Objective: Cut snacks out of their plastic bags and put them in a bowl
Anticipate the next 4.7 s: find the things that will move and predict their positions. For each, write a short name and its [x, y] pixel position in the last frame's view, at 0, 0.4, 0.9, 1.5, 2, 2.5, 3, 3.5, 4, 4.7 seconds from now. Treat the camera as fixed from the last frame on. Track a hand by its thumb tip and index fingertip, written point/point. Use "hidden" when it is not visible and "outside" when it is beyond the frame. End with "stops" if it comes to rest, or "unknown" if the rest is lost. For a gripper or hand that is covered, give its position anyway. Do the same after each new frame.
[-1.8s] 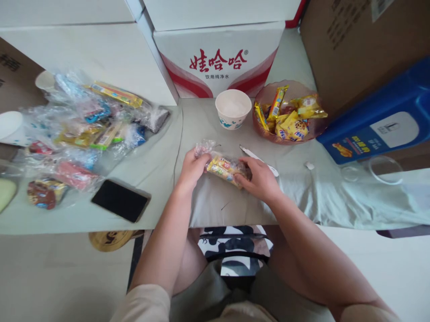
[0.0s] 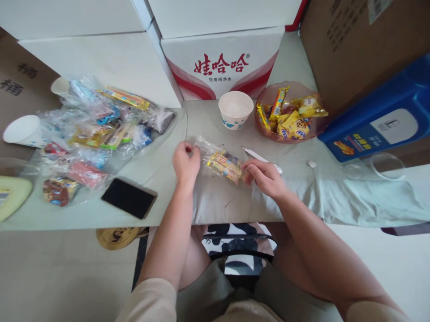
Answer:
bunch of yellow snack bars: [224, 166] [227, 167] [231, 169] [246, 156] [254, 165] [244, 168] [253, 161] [256, 160] [247, 157] [272, 131]
clear plastic wrap of the yellow bars: [214, 157] [218, 161] [221, 170] [230, 161] [217, 154] [215, 155] [232, 163] [228, 156] [222, 140] [220, 152]
left hand: [195, 147]/[192, 150] [201, 149]/[197, 155] [205, 140]/[207, 146] [227, 149]/[225, 155] [191, 137]/[191, 153] [202, 144]/[204, 152] [235, 169]/[234, 163] [209, 153]/[211, 152] [232, 151]/[225, 148] [213, 150]/[217, 150]
right hand: [244, 168]/[239, 173] [249, 166]/[245, 158] [230, 177]/[234, 155] [240, 164]/[244, 146] [259, 148]/[241, 151] [241, 155]/[242, 149] [244, 154]/[247, 153] [253, 153]/[249, 147] [236, 162]/[243, 154] [260, 145]/[265, 133]

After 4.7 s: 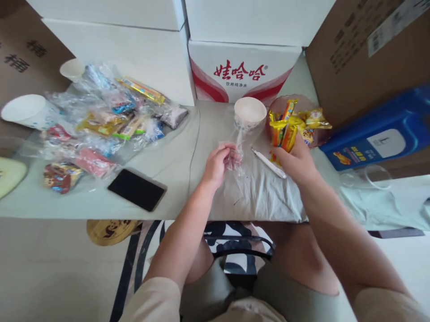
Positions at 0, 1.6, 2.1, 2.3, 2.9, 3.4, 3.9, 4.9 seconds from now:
bunch of yellow snack bars: [283, 137] [294, 116] stops
clear plastic wrap of the yellow bars: [236, 150] [252, 166] [248, 178] [246, 183] [240, 176] [240, 169] [248, 172] [246, 176]
left hand: [231, 148]/[233, 149] [239, 176]/[253, 173] unknown
right hand: [274, 148]/[279, 137] [250, 169]/[244, 167] unknown

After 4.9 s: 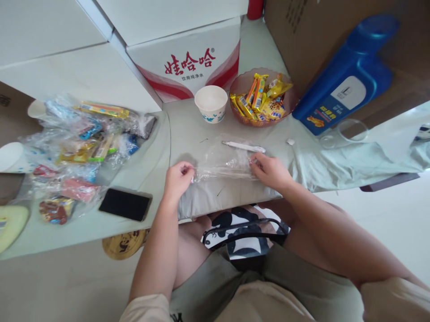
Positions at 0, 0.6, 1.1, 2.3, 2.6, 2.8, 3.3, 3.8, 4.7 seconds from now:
clear plastic wrap of the yellow bars: [223, 166] [227, 165] [228, 166] [230, 168] [230, 174] [228, 177] [233, 173] [230, 172] [226, 172]
left hand: [192, 172]/[195, 170] [199, 170]/[199, 167] [203, 172]/[205, 170] [234, 189]/[222, 149] [238, 187]/[225, 150] [233, 181]/[229, 166] [222, 166]/[219, 169] [220, 167]/[220, 168] [218, 167]/[217, 165]
right hand: [252, 164]/[249, 163] [255, 165]/[253, 154] [255, 164]/[253, 152] [238, 176]/[239, 171] [234, 181]/[235, 179] [235, 180]/[238, 177] [242, 160]/[246, 160] [238, 165]/[240, 157] [234, 173]/[232, 170]

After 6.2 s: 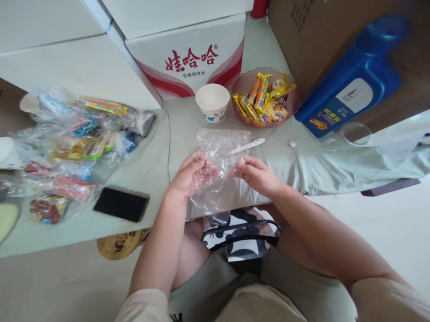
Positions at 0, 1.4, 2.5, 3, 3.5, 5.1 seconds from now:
clear plastic wrap of the yellow bars: [218, 166] [227, 175] [223, 176] [224, 177] [225, 177] [231, 165]
left hand: [209, 162]/[202, 162] [210, 155]/[207, 166] [210, 163]/[205, 159] [211, 162]/[208, 161] [211, 162]/[209, 161] [234, 163]/[236, 154]
right hand: [234, 165]/[239, 172] [254, 159]/[253, 168] [240, 168]/[241, 155] [240, 168]/[238, 157] [240, 168]/[238, 158] [236, 164]/[240, 157]

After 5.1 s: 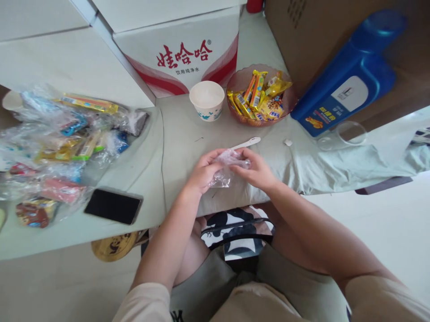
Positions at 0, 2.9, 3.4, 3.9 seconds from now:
green-edged cracker packs: [89, 145] [121, 155] [119, 159] [109, 169]
clear plastic wrap of the crackers: [95, 155] [124, 165] [120, 169] [109, 179]
left hand: [228, 163]/[230, 153] [123, 159]/[101, 144] [117, 153]/[108, 147] [94, 151]/[89, 149]
right hand: [230, 164]/[235, 157] [210, 179]/[207, 183] stops

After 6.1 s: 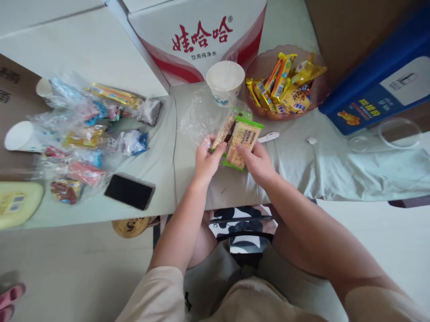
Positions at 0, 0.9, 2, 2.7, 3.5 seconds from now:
green-edged cracker packs: [239, 141] [241, 142] [221, 162] [219, 158] [209, 148]
clear plastic wrap of the crackers: [207, 118] [196, 149] [210, 153] [224, 141] [204, 146]
right hand: [237, 141]/[233, 141] [236, 142]/[231, 142] [235, 147]/[239, 126] [260, 123]/[242, 132] [251, 126]/[231, 135]

